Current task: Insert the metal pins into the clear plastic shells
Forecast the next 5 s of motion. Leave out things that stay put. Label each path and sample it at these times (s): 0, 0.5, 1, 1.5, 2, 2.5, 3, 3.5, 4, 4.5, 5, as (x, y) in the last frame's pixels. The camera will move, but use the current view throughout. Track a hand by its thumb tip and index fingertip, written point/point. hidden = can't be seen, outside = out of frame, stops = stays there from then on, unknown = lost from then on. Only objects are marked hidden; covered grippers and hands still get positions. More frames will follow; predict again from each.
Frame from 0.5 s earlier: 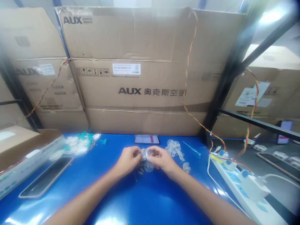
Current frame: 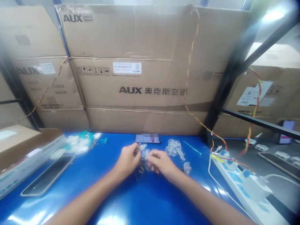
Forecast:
clear plastic shell: (146, 155) (147, 153) (148, 155) (156, 153) stops
clear plastic shell: (187, 167) (187, 167) (187, 167) (187, 167) (187, 167) (185, 168) (150, 159) (150, 158) (150, 158) (149, 155) (147, 153)
flat metal pin: hidden hidden (146, 168) (145, 187) (145, 187) (148, 179) stops
left hand: (139, 151)/(139, 155) (145, 155)/(145, 158) (147, 157)/(145, 161) (139, 152)/(139, 156) (143, 155)/(139, 153) (145, 187)/(140, 174) (152, 168)/(149, 161) (148, 163)/(150, 162) (146, 160)/(148, 160) (145, 157)/(146, 158) (143, 154)/(143, 155)
right hand: (147, 157)/(150, 162) (153, 154)/(150, 147) (155, 161)/(147, 156) (160, 146)/(158, 149) (181, 163)/(181, 161) (188, 168)/(186, 168) (155, 163)/(155, 163) (152, 166)/(149, 157) (153, 167)/(150, 159) (152, 160)/(156, 152) (152, 159)/(152, 160)

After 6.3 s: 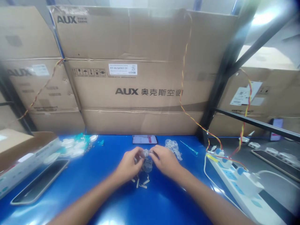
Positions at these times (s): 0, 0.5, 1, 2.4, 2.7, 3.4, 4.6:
clear plastic shell: (146, 153) (144, 154) (145, 155) (142, 162) (142, 162) hidden hidden
clear plastic shell: hidden hidden hidden (175, 150) (167, 152) (145, 156) (145, 155)
left hand: (143, 159)/(146, 155) (143, 158)/(147, 153) (142, 159)/(145, 161) (137, 154)/(138, 157) (138, 154)/(138, 158) (145, 151)/(145, 153) (145, 154)/(146, 154)
right hand: (151, 154)/(150, 155) (149, 155)/(148, 157) (149, 155)/(149, 157) (178, 158)/(181, 157) unknown

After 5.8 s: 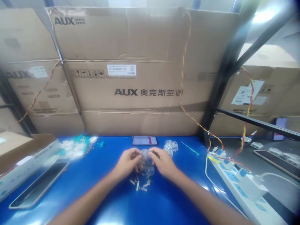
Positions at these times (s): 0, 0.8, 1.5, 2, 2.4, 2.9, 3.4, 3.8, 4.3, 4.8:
left hand: (144, 156)/(143, 156) (143, 157)/(142, 152) (144, 154)/(140, 152) (144, 154)/(140, 158) (145, 157)/(145, 153) (145, 156)/(141, 152) (142, 154)/(140, 153) (140, 152)/(138, 157) (136, 150)/(135, 153) (134, 150)/(134, 152)
right hand: (150, 153)/(149, 158) (150, 153)/(146, 154) (151, 151)/(148, 152) (153, 150)/(149, 149) (150, 153)/(147, 155) (148, 155)/(144, 155) (152, 150)/(150, 152) (159, 145)/(160, 151) (169, 151)/(171, 154) (169, 153)/(169, 151)

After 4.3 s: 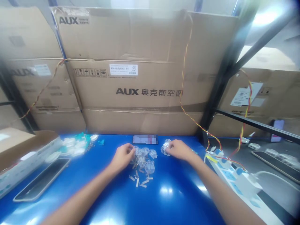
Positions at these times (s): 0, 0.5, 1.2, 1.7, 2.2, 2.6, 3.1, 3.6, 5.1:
clear plastic shell: (167, 146) (166, 146) (147, 153) (146, 155) stops
left hand: (136, 148)/(135, 151) (134, 148)/(134, 150) (144, 155)/(145, 149) (146, 159)/(147, 152) (146, 158)/(148, 154) (145, 157)/(148, 156) (145, 157)/(147, 157) (144, 157)/(145, 160) (141, 158)/(139, 161)
right hand: (169, 150)/(171, 153) (169, 152)/(168, 150) (154, 152)/(153, 155) (151, 157)/(148, 158) (150, 157)/(147, 159) (149, 157)/(146, 160) (148, 156)/(145, 158) (149, 157)/(145, 158) (148, 158)/(145, 162)

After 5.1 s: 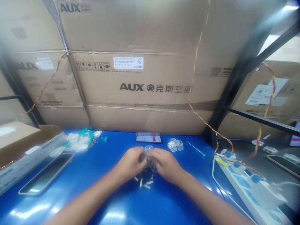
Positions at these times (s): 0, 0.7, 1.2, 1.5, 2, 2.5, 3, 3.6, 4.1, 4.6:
left hand: (145, 157)/(143, 161) (145, 157)/(143, 161) (147, 156)/(147, 158) (147, 157)/(146, 160) (146, 157)/(143, 163) (143, 149)/(141, 154) (146, 150)/(146, 152) (148, 152)/(149, 153) (145, 153)/(147, 150) (145, 154)/(152, 148)
right hand: (153, 158)/(149, 162) (155, 159)/(150, 163) (152, 156)/(153, 162) (152, 156)/(159, 163) (152, 158)/(158, 165) (154, 155)/(159, 163) (155, 155)/(152, 151) (154, 154)/(152, 157) stops

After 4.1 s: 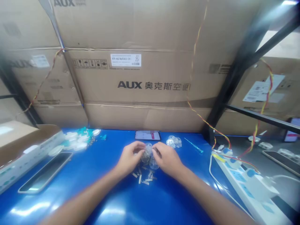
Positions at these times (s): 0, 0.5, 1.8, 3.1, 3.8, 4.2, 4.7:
clear plastic shell: hidden hidden (168, 142) (149, 151) (147, 154) (146, 150) (147, 151)
left hand: (144, 151)/(146, 147) (144, 151)/(151, 145) (134, 146)/(135, 142) (147, 151)/(149, 153) (147, 150)/(149, 155) (142, 144)/(144, 145) (146, 147)/(147, 145)
right hand: (154, 150)/(153, 152) (152, 152)/(151, 152) (170, 143)/(172, 145) (153, 153)/(153, 150) (151, 156)/(150, 159) (152, 152)/(152, 151) (154, 149)/(152, 152)

